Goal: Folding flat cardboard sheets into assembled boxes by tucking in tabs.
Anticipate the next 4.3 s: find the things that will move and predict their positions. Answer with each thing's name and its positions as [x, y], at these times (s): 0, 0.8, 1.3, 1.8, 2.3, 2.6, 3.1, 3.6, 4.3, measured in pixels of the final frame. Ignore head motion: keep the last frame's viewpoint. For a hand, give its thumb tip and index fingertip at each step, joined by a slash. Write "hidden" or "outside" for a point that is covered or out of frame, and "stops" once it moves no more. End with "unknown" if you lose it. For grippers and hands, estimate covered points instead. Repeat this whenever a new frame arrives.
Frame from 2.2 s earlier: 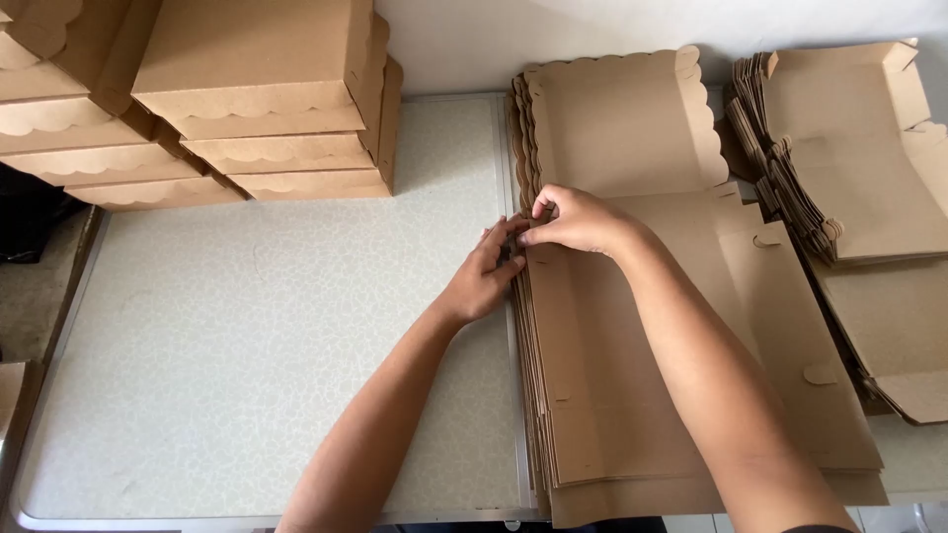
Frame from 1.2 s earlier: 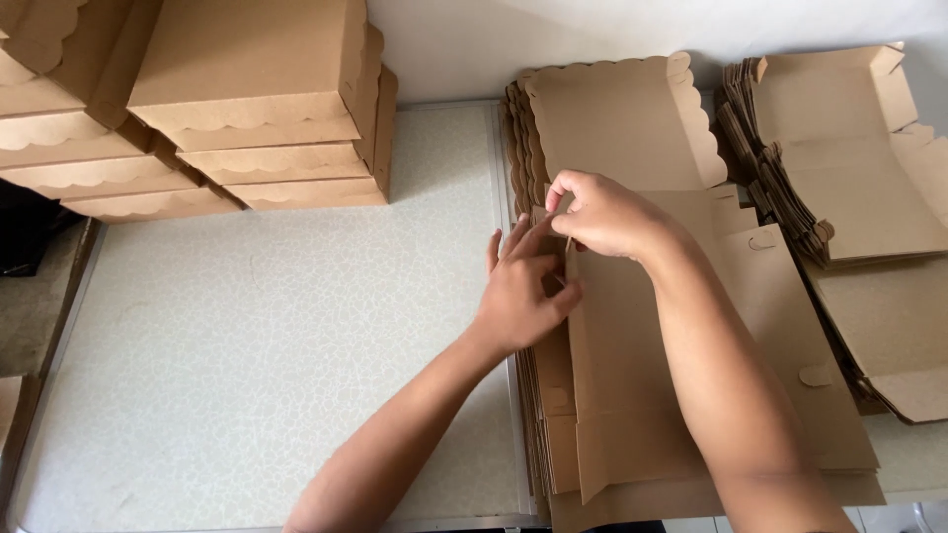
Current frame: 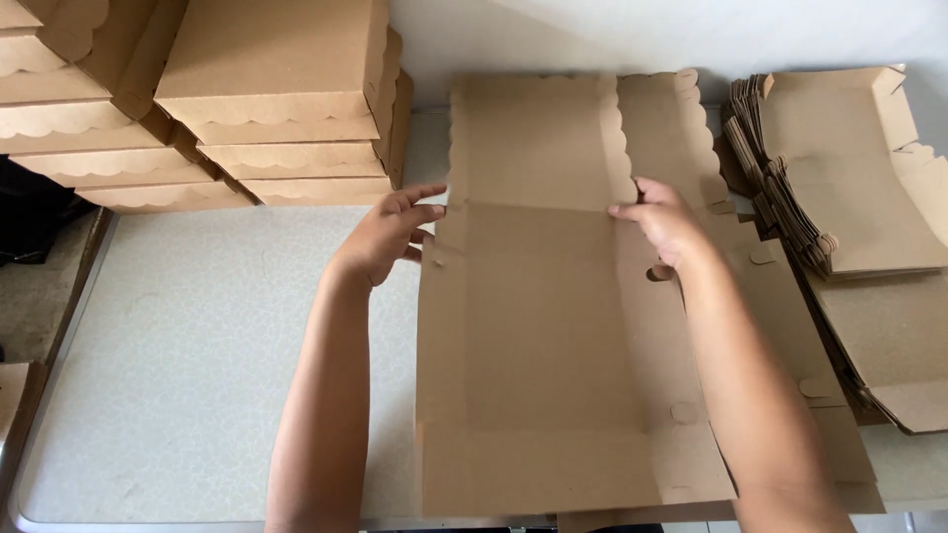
brown cardboard box blank with scalloped lid: [544, 281] [518, 267] [500, 246] [493, 249] [498, 256] [499, 274] [494, 293] [486, 301] [488, 308]
left hand: [440, 211]/[446, 192] [420, 211]/[425, 202] [380, 178]/[390, 170] [394, 194]/[375, 178] [413, 200]/[391, 164] [439, 229]/[409, 180] [523, 247]/[523, 205] [523, 249]/[536, 248] [534, 258]/[541, 239]
right hand: [607, 216]/[611, 183] [602, 187]/[606, 196] [599, 214]/[595, 205] [601, 227]/[618, 178] [612, 232]/[596, 203] [576, 221]/[580, 211] [571, 241]/[576, 246] [535, 262]/[532, 272] [563, 239]/[568, 213]

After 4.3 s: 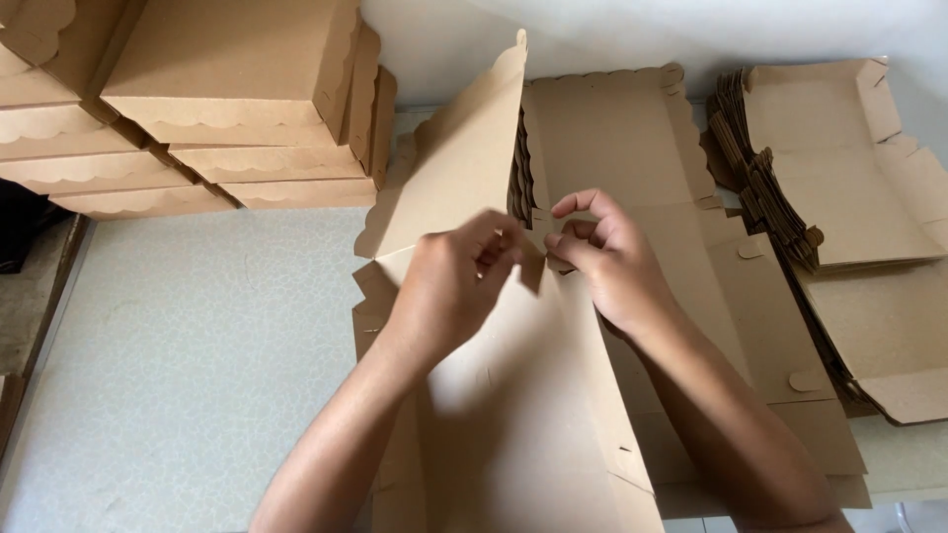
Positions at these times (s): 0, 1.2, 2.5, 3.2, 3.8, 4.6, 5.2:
brown cardboard box blank with scalloped lid: [474, 311] [477, 310] [479, 314] [477, 314] [478, 318] [479, 314] [499, 298]
left hand: [520, 260]/[526, 240] [513, 262]/[514, 270] [535, 285]/[521, 292] [533, 278]/[526, 282] [544, 289]/[541, 289] [543, 290]/[540, 285] [455, 234]/[450, 234]
right hand: [550, 239]/[554, 213] [527, 263]/[518, 243] [541, 258]/[548, 231] [551, 255]/[556, 232] [549, 265]/[542, 237] [544, 274]/[550, 243] [580, 247]/[569, 215]

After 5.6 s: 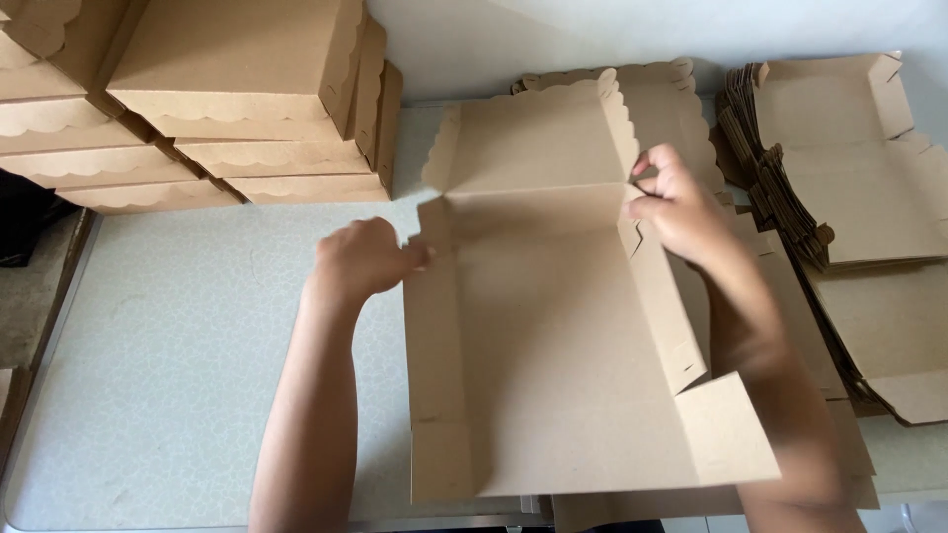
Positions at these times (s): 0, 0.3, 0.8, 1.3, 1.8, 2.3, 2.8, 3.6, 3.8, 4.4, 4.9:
brown cardboard box blank with scalloped lid: [544, 274] [549, 260] [594, 292] [594, 293] [588, 286] stops
left hand: [424, 249]/[393, 266] [424, 230]/[420, 246] [494, 244]/[495, 245] [508, 246]/[505, 247] [511, 243]/[508, 245] [512, 246]/[503, 252] [514, 247]/[505, 252] [516, 249]/[507, 257] [520, 251]/[511, 259] [512, 250]/[503, 255] [531, 260]/[520, 259]
right hand: [635, 208]/[635, 173] [646, 220]/[653, 194] [564, 248]/[551, 173] [551, 211]/[553, 211] [564, 216]/[586, 202] [520, 259]/[527, 264] [529, 262]/[537, 268] [526, 262]/[538, 280] [528, 260]/[537, 282] [534, 240]/[515, 250] [534, 247]/[511, 252]

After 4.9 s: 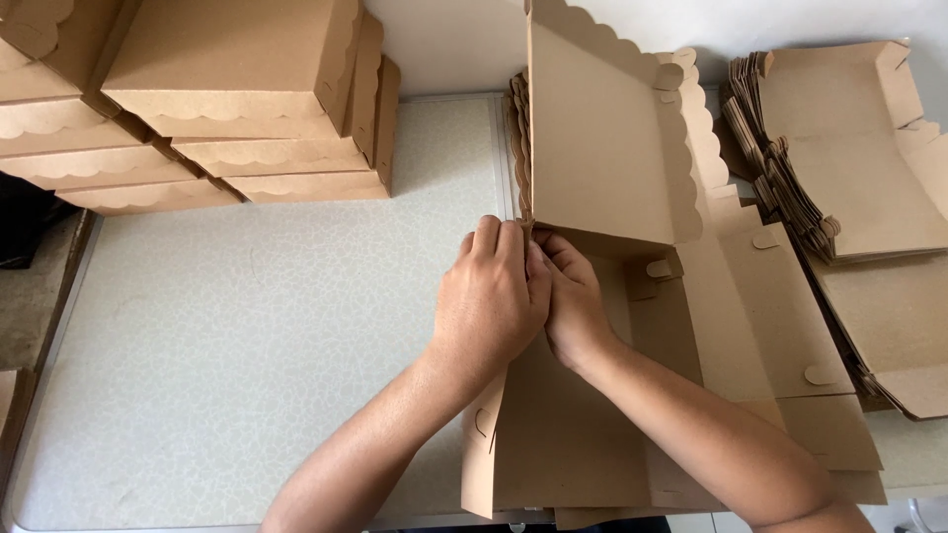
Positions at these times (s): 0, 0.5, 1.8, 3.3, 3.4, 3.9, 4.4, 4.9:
brown cardboard box blank with scalloped lid: [590, 281] [580, 281] [571, 280] [459, 179] [459, 179] [505, 202] [484, 209] [506, 184]
left hand: [531, 257]/[519, 256] [507, 252]/[505, 250] [506, 238]/[490, 208] [325, 146]/[325, 135] [326, 147]/[326, 135] [419, 158]/[407, 130] [409, 155]/[363, 122] [578, 350]/[535, 306]
right hand: [533, 244]/[510, 249] [516, 245]/[501, 246] [491, 284]/[492, 278] [611, 227]/[617, 227] [612, 221]/[616, 223] [614, 236]/[611, 243] [634, 226]/[615, 209] [586, 225]/[567, 200]

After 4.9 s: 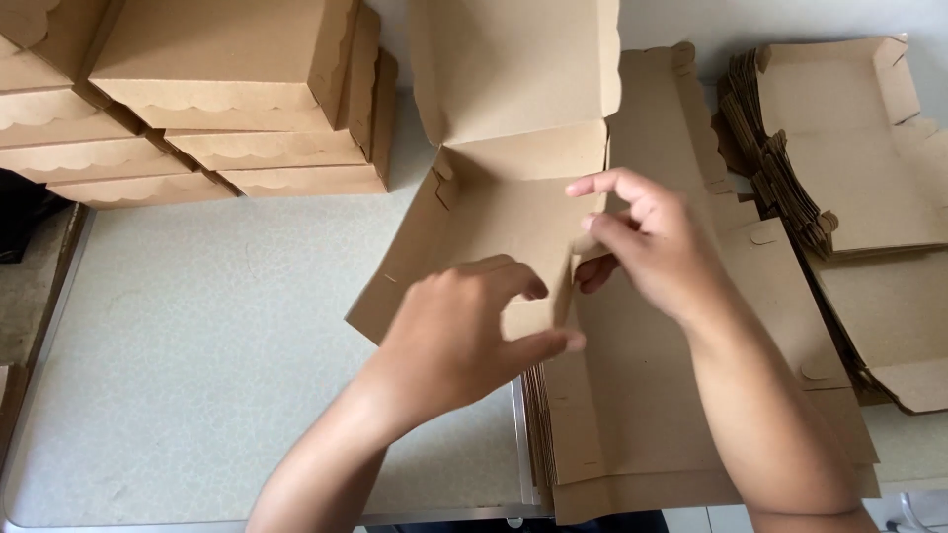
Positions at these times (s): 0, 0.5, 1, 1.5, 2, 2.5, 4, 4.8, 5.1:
brown cardboard box blank with scalloped lid: [507, 178] [500, 176] [492, 177] [491, 179] [490, 178] [489, 164] [491, 154] [474, 162] [460, 170]
left hand: [579, 345]/[536, 300] [502, 271]/[476, 303] [495, 238]/[493, 270] [511, 240]/[504, 271] [540, 236]/[532, 273] [492, 276]/[471, 276] [470, 186]/[461, 170] [473, 248]/[454, 262] [513, 259]/[505, 263]
right hand: [588, 220]/[568, 194] [563, 213]/[562, 208] [539, 247]/[533, 238] [531, 258]/[519, 252] [531, 342]/[522, 218] [549, 262]/[576, 167] [596, 190]/[616, 191] [593, 210]/[583, 188] [536, 240]/[537, 240]

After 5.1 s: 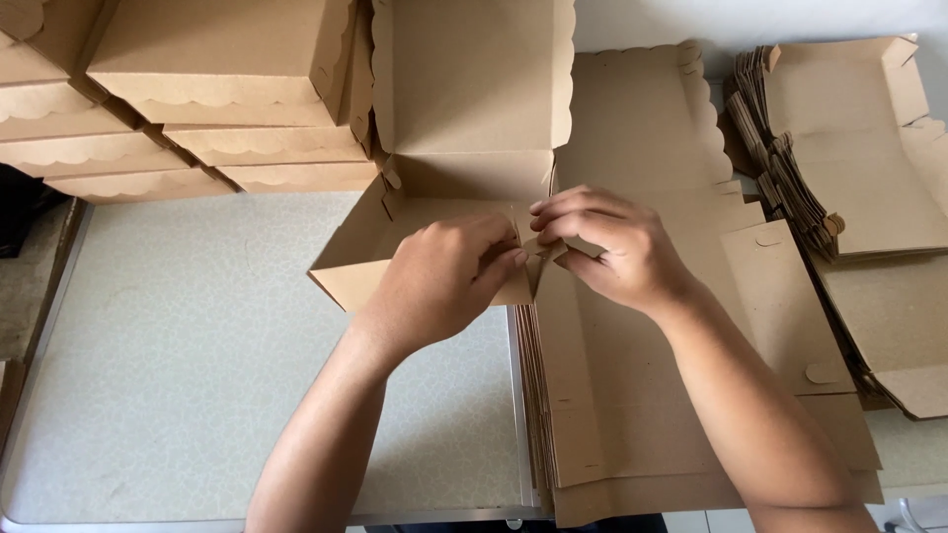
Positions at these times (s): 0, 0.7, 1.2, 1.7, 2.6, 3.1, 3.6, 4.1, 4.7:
left hand: [516, 261]/[507, 265] [502, 269]/[504, 280] [501, 278]/[506, 287] [502, 275]/[505, 280] [500, 268]/[500, 274] [494, 236]/[509, 238] [498, 250]/[510, 252] [506, 255]/[516, 251] [509, 254]/[516, 256]
right hand: [539, 243]/[540, 242] [526, 251]/[526, 258] [533, 253]/[532, 267] [531, 255]/[527, 265] [537, 245]/[538, 255] [539, 239]/[533, 251] [533, 244]/[534, 255] [535, 242]/[527, 258] [541, 234]/[535, 250]

